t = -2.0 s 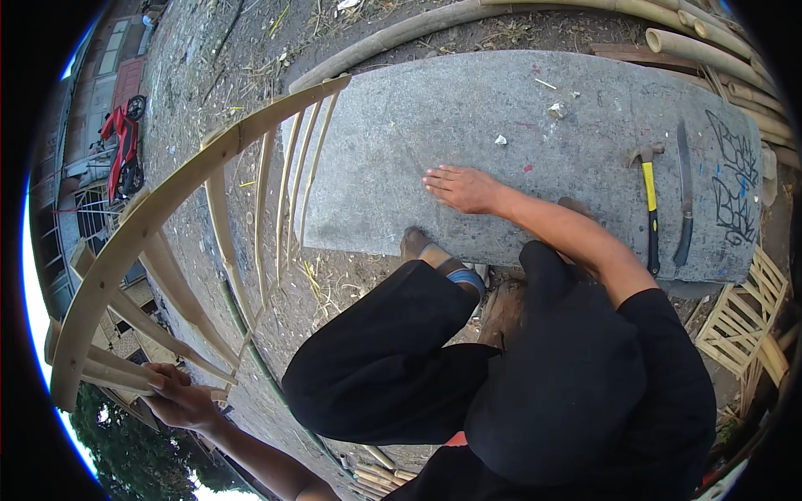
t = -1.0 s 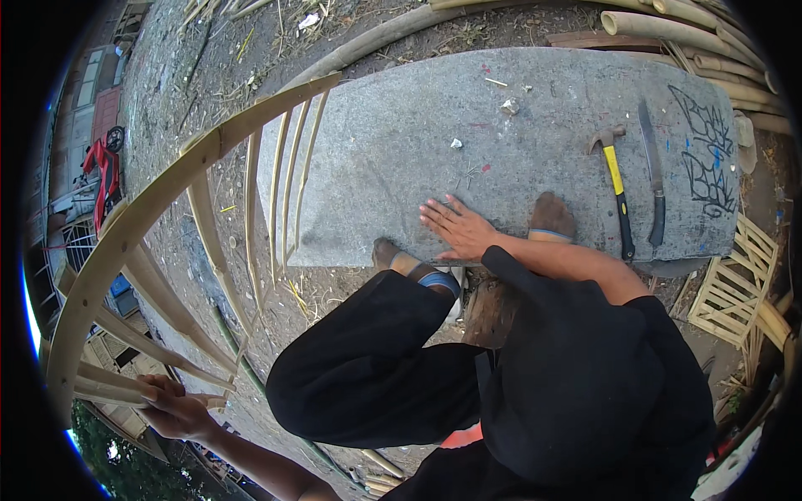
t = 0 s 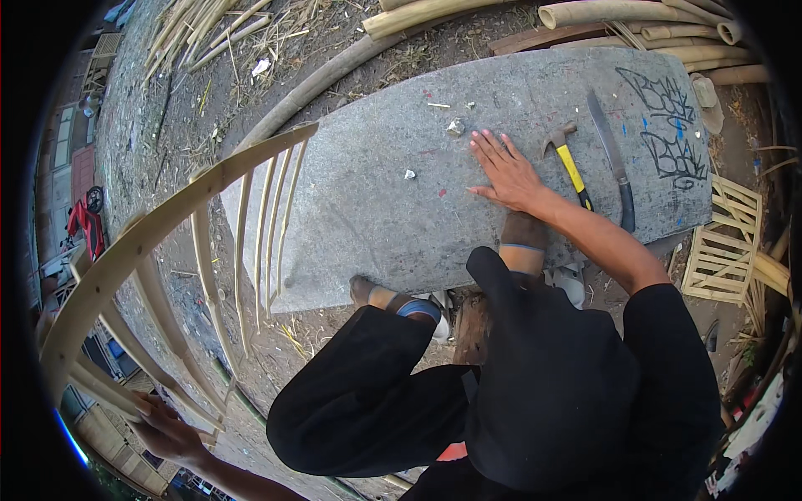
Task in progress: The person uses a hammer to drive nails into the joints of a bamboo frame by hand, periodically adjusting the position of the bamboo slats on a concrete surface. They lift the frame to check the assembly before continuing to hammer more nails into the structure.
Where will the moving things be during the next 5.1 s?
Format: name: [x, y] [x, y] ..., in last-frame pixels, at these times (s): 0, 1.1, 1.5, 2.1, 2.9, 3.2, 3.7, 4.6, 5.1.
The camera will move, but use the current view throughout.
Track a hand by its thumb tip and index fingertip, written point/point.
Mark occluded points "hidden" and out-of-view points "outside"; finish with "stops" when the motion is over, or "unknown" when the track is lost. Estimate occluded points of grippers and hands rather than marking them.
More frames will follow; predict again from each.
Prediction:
slatted bamboo frame: [200, 278] [213, 238] [225, 232] [311, 180] [334, 165] [339, 161] [349, 121] [421, 149] [380, 129]
left hand: [137, 402]/[133, 385] [117, 333]/[123, 322] [106, 283]/[116, 264] [247, 70]/[223, 110] [316, 48]/[288, 35] [271, 68]/[246, 41] [140, 197]/[158, 190] [222, 148]/[241, 138] [194, 175]/[208, 158]
right hand: [471, 190]/[473, 143] [495, 166]/[519, 126] [468, 180]/[487, 122] [466, 162]/[447, 174] [476, 162]/[468, 171] [484, 160]/[475, 171] [547, 98]/[532, 110] [570, 76]/[567, 93] [540, 11]/[541, 6]

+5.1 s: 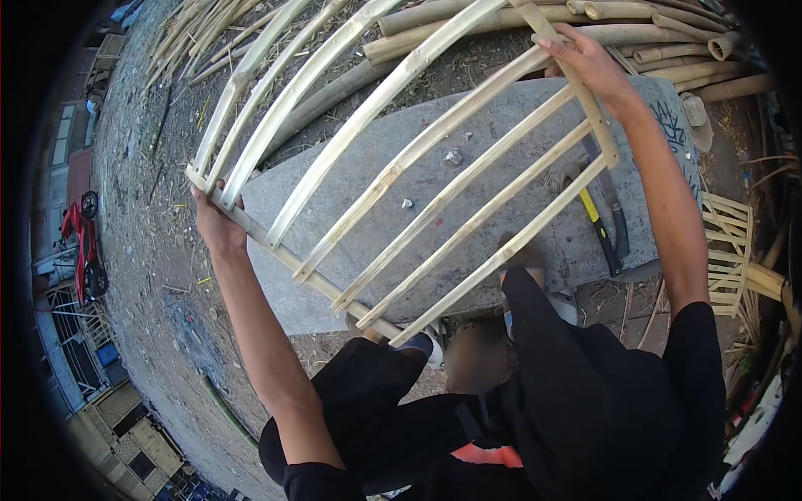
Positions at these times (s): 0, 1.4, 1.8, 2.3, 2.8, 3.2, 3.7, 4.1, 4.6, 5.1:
slatted bamboo frame: [382, 157] [323, 71] [362, 172] [355, 197] stops
left hand: [194, 191]/[208, 175] [425, 274]/[465, 275] [423, 239]/[410, 231] [448, 242]/[429, 227] stops
right hand: [542, 41]/[542, 35] [470, 12]/[450, 16] [429, 123]/[423, 134] [415, 152]/[431, 154] [457, 156]/[473, 160] [583, 234]/[585, 232] [548, 195]/[552, 183] [544, 191]/[549, 178] [551, 199]/[556, 186] [544, 191]/[548, 185]

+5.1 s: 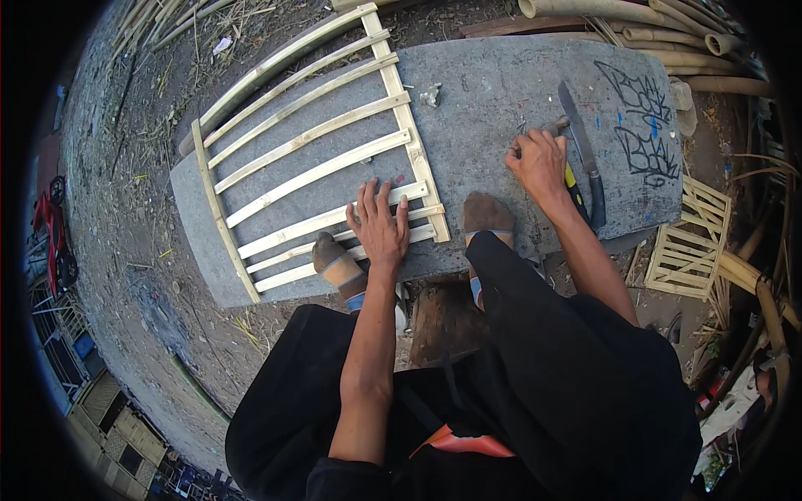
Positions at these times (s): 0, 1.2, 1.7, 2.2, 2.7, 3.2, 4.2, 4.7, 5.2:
slatted bamboo frame: [311, 162] [311, 159] [311, 159] [311, 159] [305, 160] [283, 148] stops
yellow and black claw hammer: [570, 178] [570, 178] [570, 178] [567, 176] [566, 173] [566, 171] [503, 161] [510, 167] [468, 164]
small metal nail: hidden [454, 226] [459, 201] [420, 200] [413, 205] [398, 168] [401, 138] stops
left hand: [401, 203]/[386, 184] [455, 230]/[448, 216] [456, 200]/[453, 192] [417, 204]/[413, 200] [414, 209]/[408, 208] [396, 171]/[392, 174] [400, 140]/[393, 136] [403, 145]/[396, 139] [407, 145]/[402, 142]
right hand: [514, 152]/[519, 146] [460, 217]/[454, 223] [468, 197]/[454, 201] [569, 207]/[581, 190] [563, 201]/[579, 181] [562, 200]/[577, 181] [511, 188]/[516, 177] [518, 193]/[522, 184] [492, 190]/[496, 178]

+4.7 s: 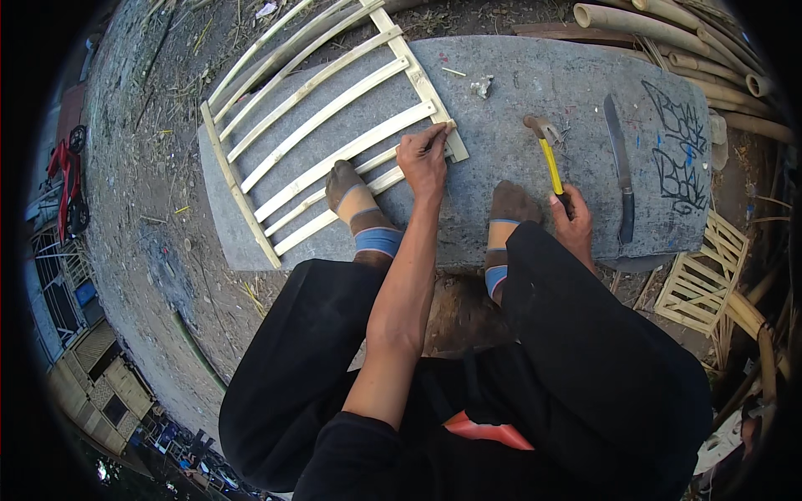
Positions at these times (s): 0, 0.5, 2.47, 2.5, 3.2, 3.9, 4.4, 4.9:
yellow and black claw hammer: [553, 169] [516, 160] [489, 157] [488, 157] [487, 157] [488, 156] [486, 156] [492, 151]
left hand: [447, 131]/[440, 124] [451, 131]/[445, 127] [451, 128]/[446, 126] [451, 128]/[445, 126] [452, 129]/[446, 126] [450, 128]/[439, 122] [457, 131]/[437, 119] [430, 137]/[421, 115]
right hand: [553, 197]/[557, 188] [529, 189]/[534, 178] [513, 179]/[513, 158] stops

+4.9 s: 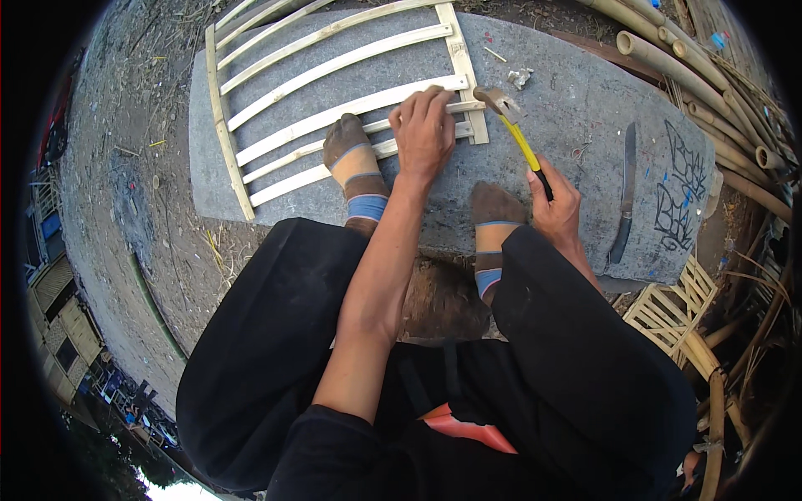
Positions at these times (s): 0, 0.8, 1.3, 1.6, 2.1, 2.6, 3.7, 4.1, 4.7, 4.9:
slatted bamboo frame: [331, 66] [330, 80] [332, 79] [328, 84] [332, 82] [331, 83] [333, 80] stops
yellow and black claw hammer: [524, 144] [526, 139] [531, 139] [540, 147] [531, 150] [528, 145] [536, 155] [543, 146] [564, 152] [552, 147]
left hand: [451, 113]/[449, 88] [446, 94]/[439, 66] stops
right hand: [531, 176]/[536, 158] [534, 172]/[542, 156] [532, 172]/[539, 157] [538, 175]/[546, 155] [534, 174]/[540, 158] [538, 169]/[542, 155] [545, 169]/[550, 154] [557, 166]/[563, 151] [565, 177]/[568, 169] [552, 173]/[556, 163]

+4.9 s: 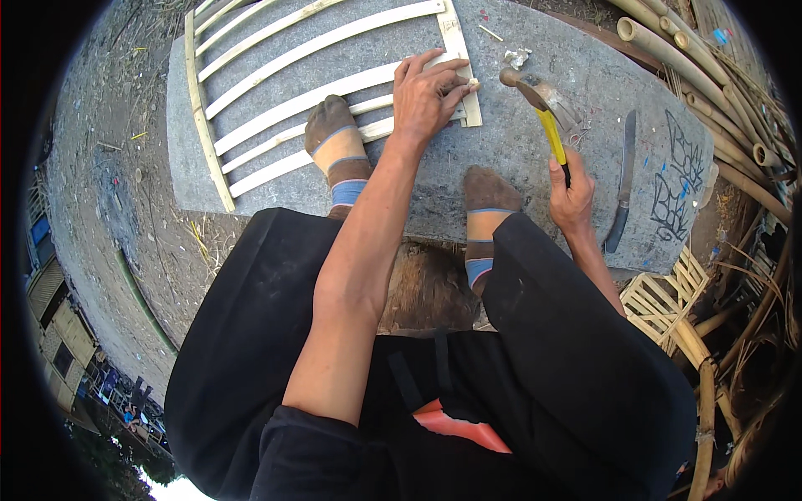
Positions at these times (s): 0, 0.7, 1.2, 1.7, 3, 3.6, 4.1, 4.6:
yellow and black claw hammer: [551, 132] [527, 125] [521, 127] [527, 131] [531, 130] [519, 124] [543, 133] [556, 87]
left hand: [471, 88]/[464, 80] [469, 87]/[467, 77] [466, 96]/[455, 69] [416, 68]/[406, 40] [428, 70]/[417, 43] unknown
right hand: [551, 159]/[555, 149] [534, 153]/[540, 143] [529, 155]/[538, 141] [533, 155]/[540, 140] [531, 160]/[536, 151] [529, 149]/[536, 134] [541, 158]/[548, 142] [551, 124]/[559, 120]

